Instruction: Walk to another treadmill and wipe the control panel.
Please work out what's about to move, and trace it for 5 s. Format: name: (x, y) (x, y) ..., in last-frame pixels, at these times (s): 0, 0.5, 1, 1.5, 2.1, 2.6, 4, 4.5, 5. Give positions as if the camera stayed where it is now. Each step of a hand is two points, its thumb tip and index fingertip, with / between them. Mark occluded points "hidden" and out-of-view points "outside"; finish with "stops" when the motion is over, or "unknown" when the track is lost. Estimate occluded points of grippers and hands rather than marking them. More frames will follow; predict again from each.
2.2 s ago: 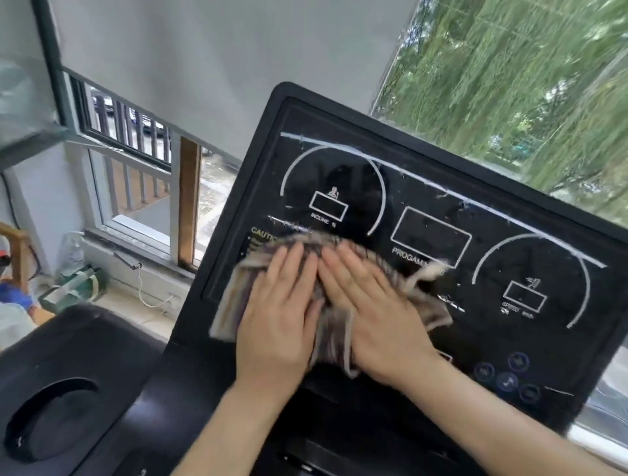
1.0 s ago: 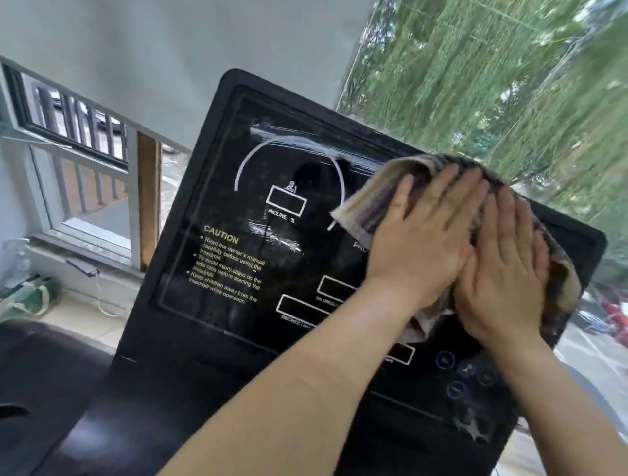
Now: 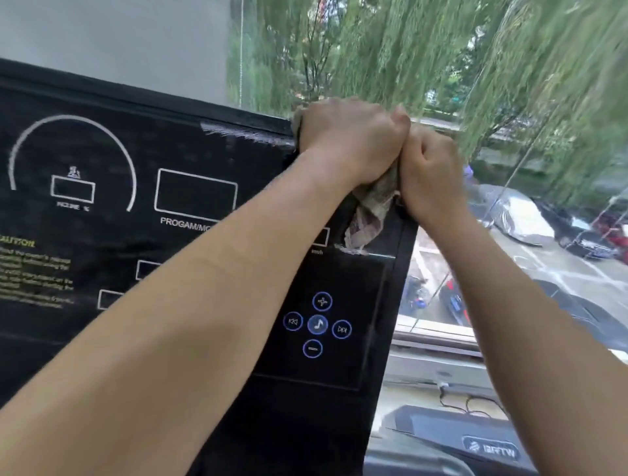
striped brown-gray rag: (371, 191) (400, 210) (380, 283) (363, 349) outside outside outside outside outside
left hand: (401, 106)/(364, 138) (433, 156)/(416, 167) unknown
right hand: (406, 123)/(394, 163) (435, 187)/(388, 190) unknown

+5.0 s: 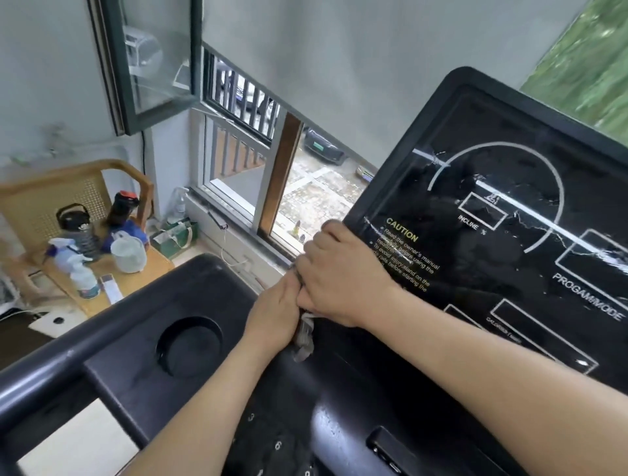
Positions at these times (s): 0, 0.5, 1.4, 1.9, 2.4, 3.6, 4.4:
striped brown-gray rag: (304, 329) (431, 143) (379, 210) (404, 155) (527, 198) (202, 412) outside
left hand: (297, 269)/(314, 276) (431, 80)/(431, 100) (367, 214)/(361, 223) (405, 170)/(412, 142) (513, 256)/(525, 183) outside/(198, 425) outside
right hand: (304, 270)/(324, 268) (437, 95)/(449, 58) (374, 190)/(383, 159) (416, 171)/(418, 120) (553, 207)/(576, 166) (174, 471)/(185, 399) outside/(299, 467)

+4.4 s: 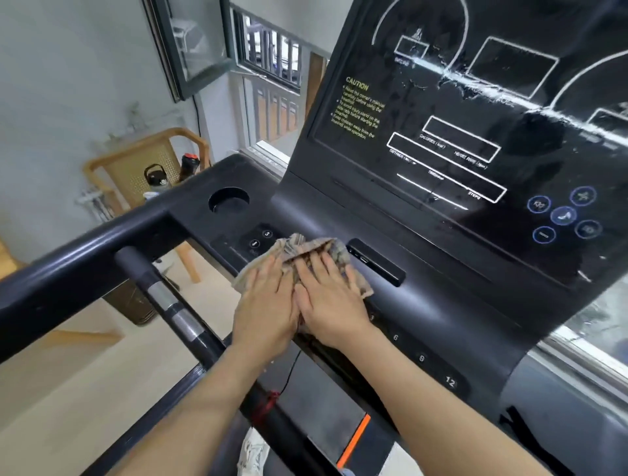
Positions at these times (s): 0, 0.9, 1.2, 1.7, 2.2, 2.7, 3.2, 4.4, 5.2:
striped brown-gray rag: (299, 265) (342, 258) (388, 174) (486, 113) (499, 92) (390, 123) (342, 133) (373, 174) outside
left hand: (294, 289)/(286, 264) (325, 229)/(327, 229) (370, 150)/(367, 145) (451, 129)/(461, 89) (460, 128)/(491, 49) (361, 163)/(373, 148) (349, 181)/(347, 180) (370, 215)/(373, 207) (460, 289)/(502, 270)
right hand: (301, 283)/(299, 252) (364, 259)/(356, 256) (414, 179)/(409, 167) (523, 118)/(510, 103) (480, 133)/(510, 99) (387, 148)/(394, 111) (349, 152)/(342, 129) (392, 188)/(379, 167) outside

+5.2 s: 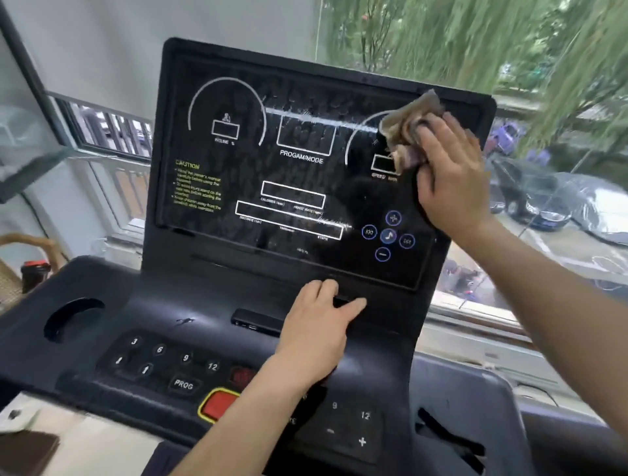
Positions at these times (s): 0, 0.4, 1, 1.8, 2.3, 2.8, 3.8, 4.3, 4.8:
striped brown-gray rag: (410, 133) (363, 307) (337, 370) (161, 423) (57, 376) (208, 466) (386, 384) (396, 364) (403, 334)
left hand: (339, 328)/(364, 298) (325, 369)/(348, 337) (287, 444)/(302, 409) (132, 456)/(142, 421) (57, 400)/(50, 365) outside (396, 414)/(378, 362) (395, 402)/(386, 351) (400, 373)/(395, 326)
right hand: (428, 168)/(420, 134) (381, 347)/(366, 312) (375, 408)/(345, 370) (177, 469)/(158, 436) (56, 412)/(50, 377) outside (417, 397)/(406, 370) (418, 384)/(417, 356) (390, 340)/(422, 308)

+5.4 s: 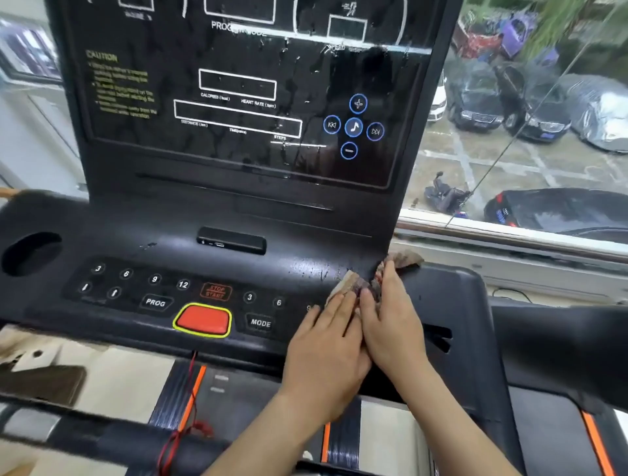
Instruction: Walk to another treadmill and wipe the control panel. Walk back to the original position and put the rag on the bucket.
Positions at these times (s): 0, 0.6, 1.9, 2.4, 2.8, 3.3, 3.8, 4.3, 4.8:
striped brown-gray rag: (369, 285) (178, 469) hidden hidden hidden hidden hidden hidden hidden
left hand: (363, 346)/(358, 311) (170, 465)/outside unknown
right hand: (364, 290)/(387, 258) (170, 408)/(185, 396) unknown

